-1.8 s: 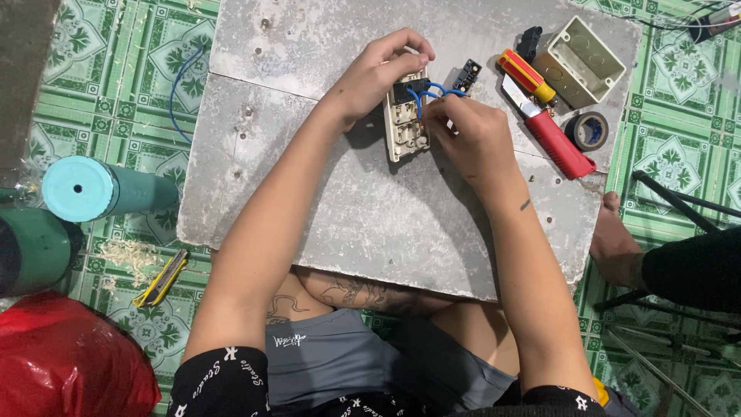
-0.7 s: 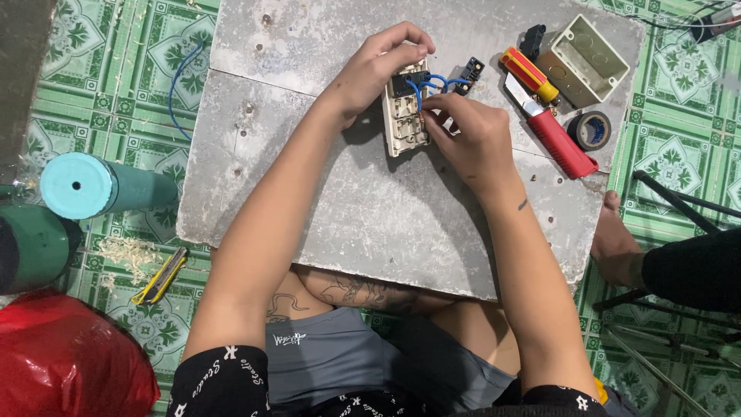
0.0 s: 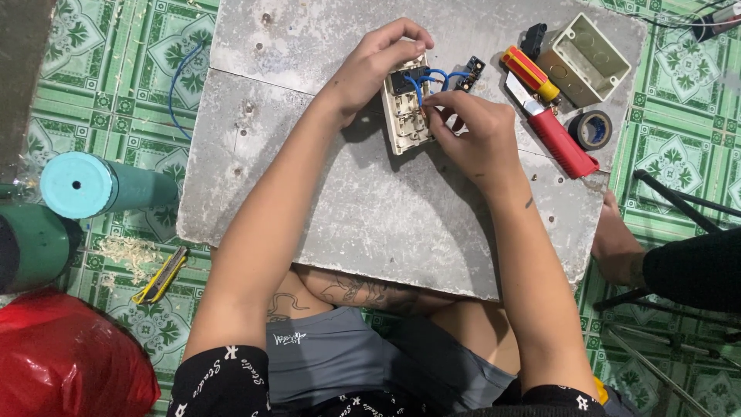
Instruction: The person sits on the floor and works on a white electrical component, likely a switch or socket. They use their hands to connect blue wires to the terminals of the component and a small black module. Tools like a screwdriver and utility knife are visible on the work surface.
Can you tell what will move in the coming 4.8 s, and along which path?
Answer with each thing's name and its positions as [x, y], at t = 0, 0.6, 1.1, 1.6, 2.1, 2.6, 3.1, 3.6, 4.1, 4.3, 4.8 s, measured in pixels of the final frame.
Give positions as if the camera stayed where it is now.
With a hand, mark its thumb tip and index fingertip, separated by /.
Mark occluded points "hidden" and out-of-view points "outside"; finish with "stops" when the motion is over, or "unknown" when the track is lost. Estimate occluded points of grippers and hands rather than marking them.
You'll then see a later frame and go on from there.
white electrical socket with blue wires: [408, 104] [408, 99] [394, 66] [392, 65] [399, 75] [403, 85] [403, 83] [407, 89] [406, 94] stops
left hand: [423, 45]/[429, 52] [416, 39]/[426, 43] [379, 2]/[386, 27] [372, 0]/[386, 8] [386, 13]/[410, 9] [402, 24]/[414, 27] [399, 23]/[412, 24] [409, 30]/[419, 31] [410, 36]/[422, 35] [412, 39]/[425, 35] [415, 40]/[428, 37]
right hand: [435, 107]/[427, 103] [447, 106]/[432, 104] [471, 83]/[464, 84] [436, 107]/[444, 96] [436, 109]/[442, 95] [450, 122]/[450, 104] [461, 92]/[457, 93] [458, 97]/[448, 93] [451, 100]/[443, 97] stops

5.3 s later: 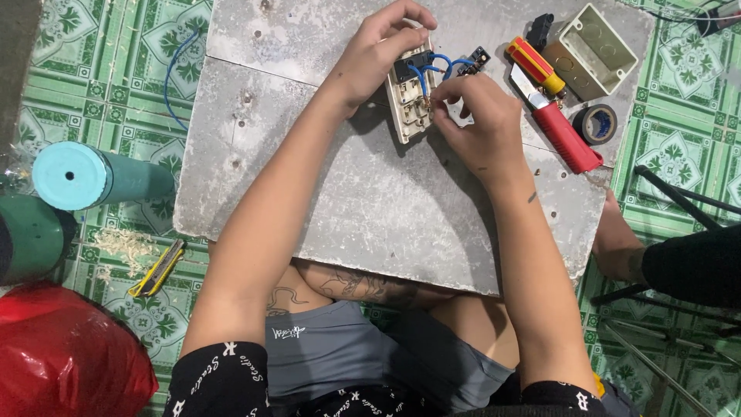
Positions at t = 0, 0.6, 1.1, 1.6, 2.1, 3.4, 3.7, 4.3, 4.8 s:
left hand: [424, 33]/[433, 29] [430, 39]/[436, 37] [431, 41]/[436, 39] [432, 41]/[437, 39] [431, 41]/[436, 41] [415, 15]/[429, 11] [411, 13]/[428, 11] [409, 15]/[421, 15] [411, 16]/[422, 7]
right hand: [447, 103]/[437, 101] [441, 101]/[439, 102] [442, 107]/[440, 103] [442, 107]/[440, 104] [441, 106]/[440, 103] [452, 88]/[441, 85] [441, 88]/[437, 80] [439, 92]/[429, 78] [439, 93]/[431, 77]

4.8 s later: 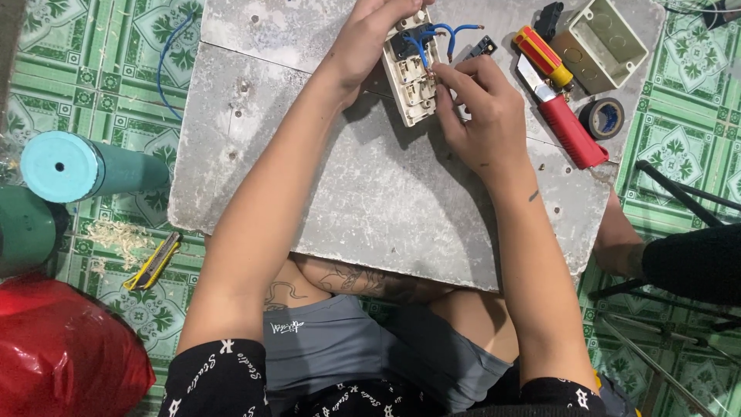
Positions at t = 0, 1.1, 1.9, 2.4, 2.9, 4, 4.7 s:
white electrical socket with blue wires: [413, 68] [413, 68] [413, 68] [414, 71] [415, 77] [416, 83] [417, 84]
left hand: [417, 1]/outside [414, 2]/outside [417, 3]/outside [421, 5]/[428, 2] [429, 11]/[437, 15] [435, 21]/[446, 18] [435, 22]/[442, 20]
right hand: [445, 84]/[436, 67] [444, 87]/[432, 70] [442, 89]/[432, 70] [441, 85]/[435, 68] [438, 86]/[437, 78] [440, 89]/[439, 87] [444, 94]/[440, 90]

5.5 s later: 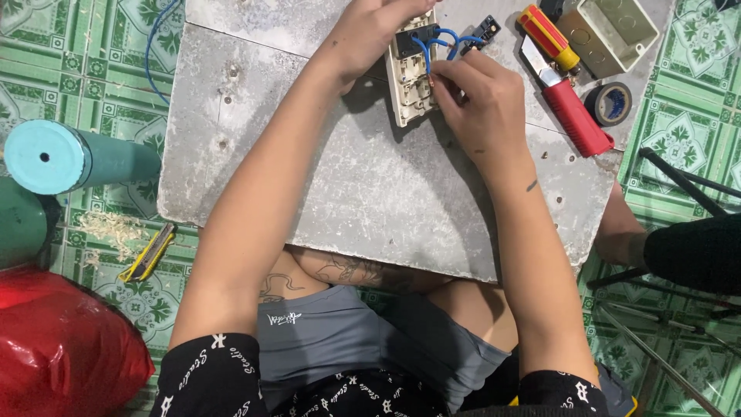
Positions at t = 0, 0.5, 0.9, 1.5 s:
left hand: outside/[436, 3] outside/[425, 7] outside/[425, 5] outside
right hand: [436, 73]/[433, 69] [438, 75]/[431, 72] [438, 71]/[431, 71] [486, 68]/[480, 68]

